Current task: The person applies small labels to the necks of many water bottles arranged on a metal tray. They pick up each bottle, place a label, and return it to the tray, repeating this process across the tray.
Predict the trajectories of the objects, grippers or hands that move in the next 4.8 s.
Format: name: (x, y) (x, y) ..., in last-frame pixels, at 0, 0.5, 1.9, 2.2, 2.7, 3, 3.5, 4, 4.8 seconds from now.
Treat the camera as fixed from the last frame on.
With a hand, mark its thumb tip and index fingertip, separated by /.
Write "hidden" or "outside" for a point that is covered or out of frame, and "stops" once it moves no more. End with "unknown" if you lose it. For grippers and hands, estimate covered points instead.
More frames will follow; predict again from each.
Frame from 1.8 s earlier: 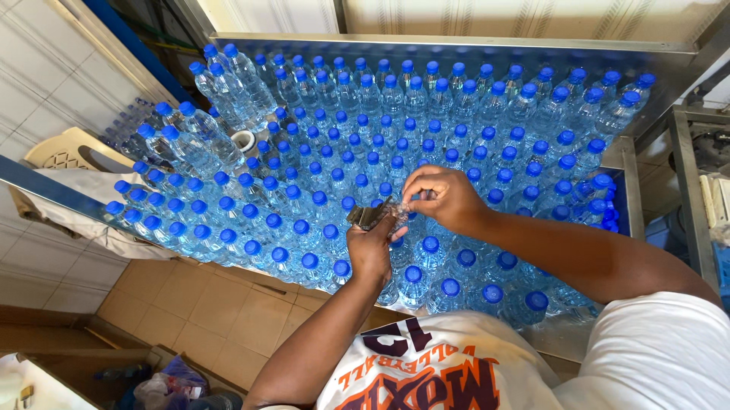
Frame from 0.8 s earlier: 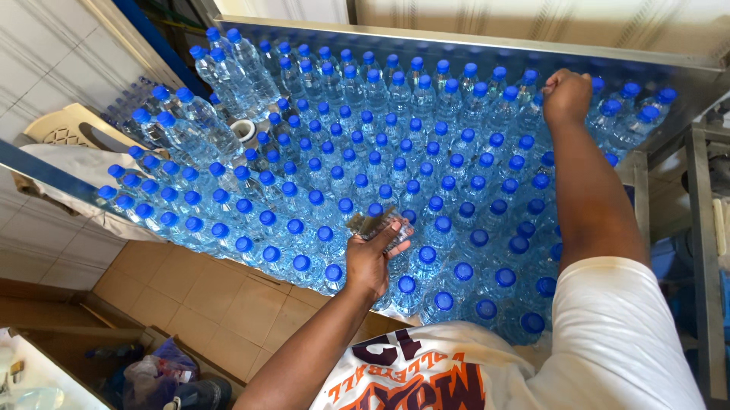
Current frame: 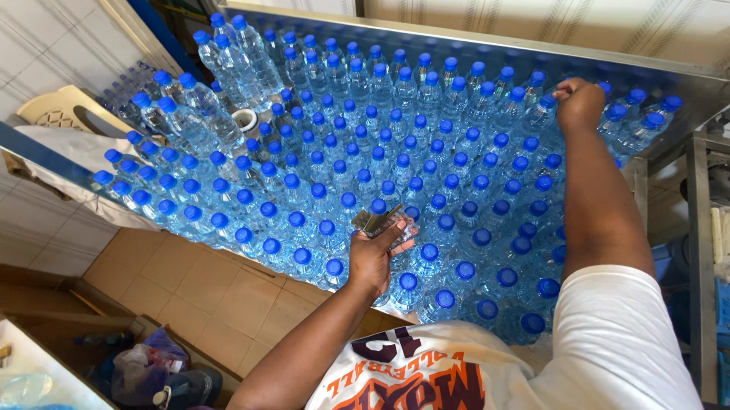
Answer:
bunch of clear plastic neck labels: (383, 223) (379, 222) (364, 222) (369, 223) (365, 226) (365, 223) (352, 221) (352, 223) (353, 232)
clear plastic neck label: hidden hidden (410, 195) (525, 99) hidden hidden hidden hidden hidden
left hand: (402, 224)/(401, 214) (396, 222)/(394, 212) (394, 219)/(388, 213) (397, 222)/(390, 217) (387, 225)/(387, 222) (381, 221)/(384, 216) (377, 214)/(368, 207) (377, 215)/(369, 211) (377, 227)/(376, 226)
right hand: (553, 88)/(554, 84) (559, 113)/(558, 69) (431, 184)/(415, 181) (525, 90)/(529, 88) (521, 89)/(517, 83) (523, 109)/(510, 75) (421, 153)/(414, 149) (387, 206)/(384, 203) (499, 94)/(493, 90)

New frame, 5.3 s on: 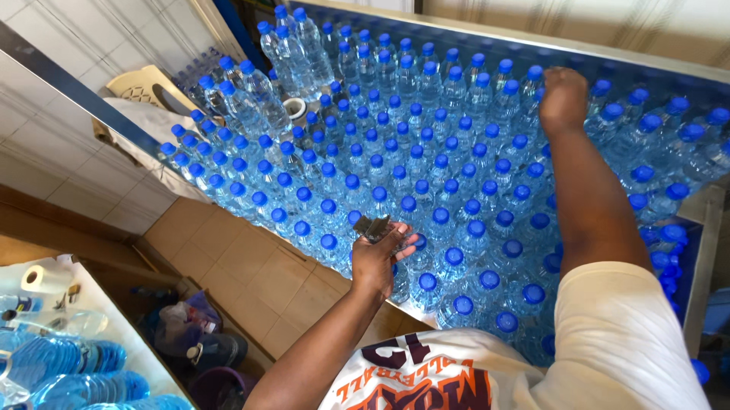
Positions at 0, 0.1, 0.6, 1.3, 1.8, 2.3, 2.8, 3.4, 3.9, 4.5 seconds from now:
bunch of clear plastic neck labels: (376, 228) (376, 227) (369, 231) (314, 243) (296, 236) (289, 236) (291, 225) (350, 244) (355, 237) (301, 190)
clear plastic neck label: hidden hidden hidden hidden (316, 257) (292, 255) (348, 202) hidden hidden hidden
left hand: (403, 227)/(401, 224) (401, 226)/(399, 223) (394, 228)/(392, 226) (336, 263)/(335, 253) (317, 251)/(319, 244) (309, 250)/(311, 244) (308, 236)/(311, 236) (359, 253)/(371, 254) (362, 245)/(374, 247) (319, 188)/(309, 185)
right hand: (543, 85)/(541, 74) (538, 94)/(528, 76) (540, 106)/(546, 65) (334, 269)/(339, 258) (322, 257)/(322, 253) (299, 253)/(301, 253) (366, 209)/(358, 194) (569, 72)/(565, 66) (551, 62)/(558, 72) (460, 59)/(448, 46)

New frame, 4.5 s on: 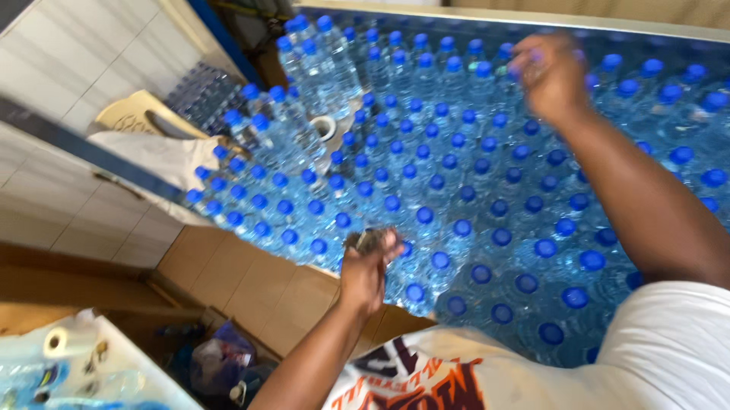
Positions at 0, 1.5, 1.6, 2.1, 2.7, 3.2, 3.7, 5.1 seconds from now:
bunch of clear plastic neck labels: (367, 241) (340, 219) (342, 217) (422, 306) (428, 292) (327, 205) (330, 205) (416, 288)
clear plastic neck label: hidden (362, 226) (364, 228) (599, 71) hidden hidden hidden hidden
left hand: (391, 237)/(372, 232) (369, 223)/(368, 218) (373, 222)/(370, 218) (435, 312)/(421, 316) (445, 307)/(436, 307) (360, 197)/(354, 194) (363, 199)/(358, 196) (426, 305)/(423, 302)
right hand: (530, 61)/(515, 48) (373, 232)/(368, 224) (379, 240)/(370, 232) (597, 66)/(597, 57) (569, 59)/(571, 56) (407, 140)/(408, 130) (365, 197)/(364, 189) (528, 71)/(528, 40)

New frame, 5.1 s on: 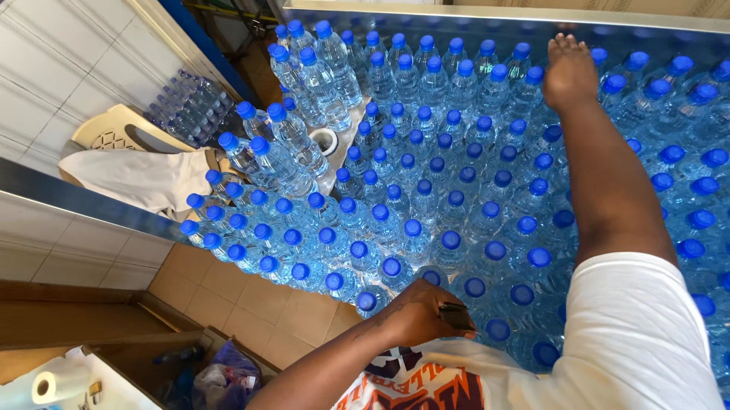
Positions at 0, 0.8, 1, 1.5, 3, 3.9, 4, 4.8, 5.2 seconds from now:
bunch of clear plastic neck labels: (456, 317) (408, 269) (342, 221) (340, 229) (443, 337) (374, 236) (383, 238) (401, 295) (390, 290)
left hand: (471, 336)/(466, 332) (447, 280)/(451, 268) (375, 211)/(370, 204) (372, 225)/(370, 214) (444, 335)/(462, 326) (400, 244)/(404, 244) (401, 245)/(414, 247) (423, 324)/(422, 308) (412, 305)/(410, 302)
right hand: (551, 69)/(551, 37) (559, 20)/(555, 32) (430, 128)/(426, 123) (382, 222)/(381, 215) (519, 58)/(527, 26) (441, 237)/(435, 204) (427, 302)/(412, 275) (424, 317)/(435, 319) (416, 319)/(422, 318)

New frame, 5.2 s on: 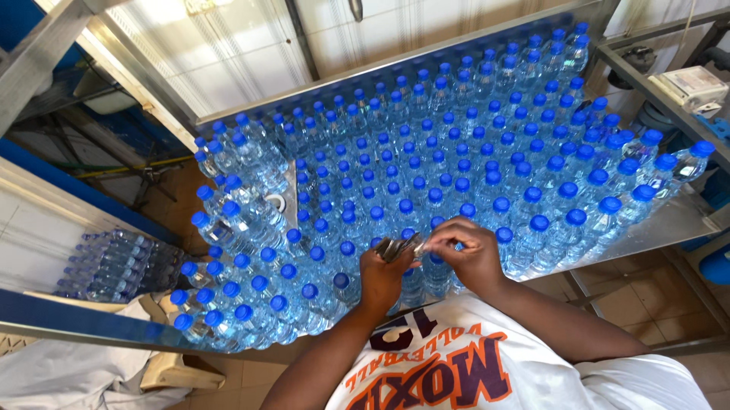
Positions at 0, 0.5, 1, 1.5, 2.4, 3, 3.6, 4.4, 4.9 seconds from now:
bunch of clear plastic neck labels: (395, 248) (389, 239) (393, 236) (377, 236) (362, 249) (347, 243) (350, 241) (425, 250) (414, 248)
clear plastic neck label: (419, 248) (425, 185) (451, 80) hidden hidden hidden hidden hidden hidden
clear plastic neck label: hidden hidden hidden hidden hidden hidden (372, 221) (418, 87) (414, 93)
left hand: (416, 248)/(414, 249) (411, 232)/(409, 232) (409, 230)/(405, 226) (393, 228)/(390, 225) (383, 238)/(376, 238) (364, 228)/(359, 229) (368, 226)/(363, 226) (450, 250)/(446, 243) (439, 240)/(435, 238)
right hand: (425, 246)/(428, 241) (444, 173)/(424, 168) (451, 76)/(445, 72) (449, 87)/(427, 70) (432, 93)/(431, 76) (378, 213)/(361, 197) (381, 213)/(376, 211) (419, 84)/(414, 86) (410, 96)/(403, 87)

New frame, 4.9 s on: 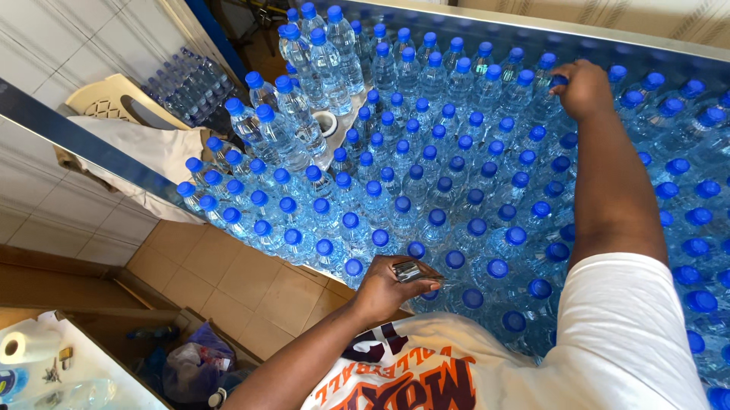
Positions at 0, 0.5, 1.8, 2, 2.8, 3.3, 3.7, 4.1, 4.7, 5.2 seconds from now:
bunch of clear plastic neck labels: (411, 272) (346, 226) (338, 228) (343, 229) (352, 237) (346, 235) (349, 236) (344, 239) (332, 231) (335, 235)
clear plastic neck label: hidden hidden (369, 215) (372, 224) (532, 59) (521, 72) (522, 71) hidden hidden hidden
clear plastic neck label: hidden hidden hidden hidden hidden hidden hidden hidden (355, 217) (373, 179)
left hand: (439, 283)/(439, 278) (376, 222)/(372, 217) (365, 218)/(355, 213) (367, 222)/(361, 217) (375, 234)/(374, 226) (370, 232)/(369, 224) (372, 234)/(371, 224) (368, 236)/(367, 230) (364, 220)/(353, 214) (368, 226)/(362, 224)
right hand: (548, 86)/(548, 69) (446, 87)/(441, 104) (382, 210)/(378, 207) (391, 214)/(377, 212) (533, 48)/(531, 38) (513, 83)/(523, 52) (511, 78)/(524, 58) (507, 81)/(530, 47) (360, 215)/(360, 213) (396, 173)/(378, 167)

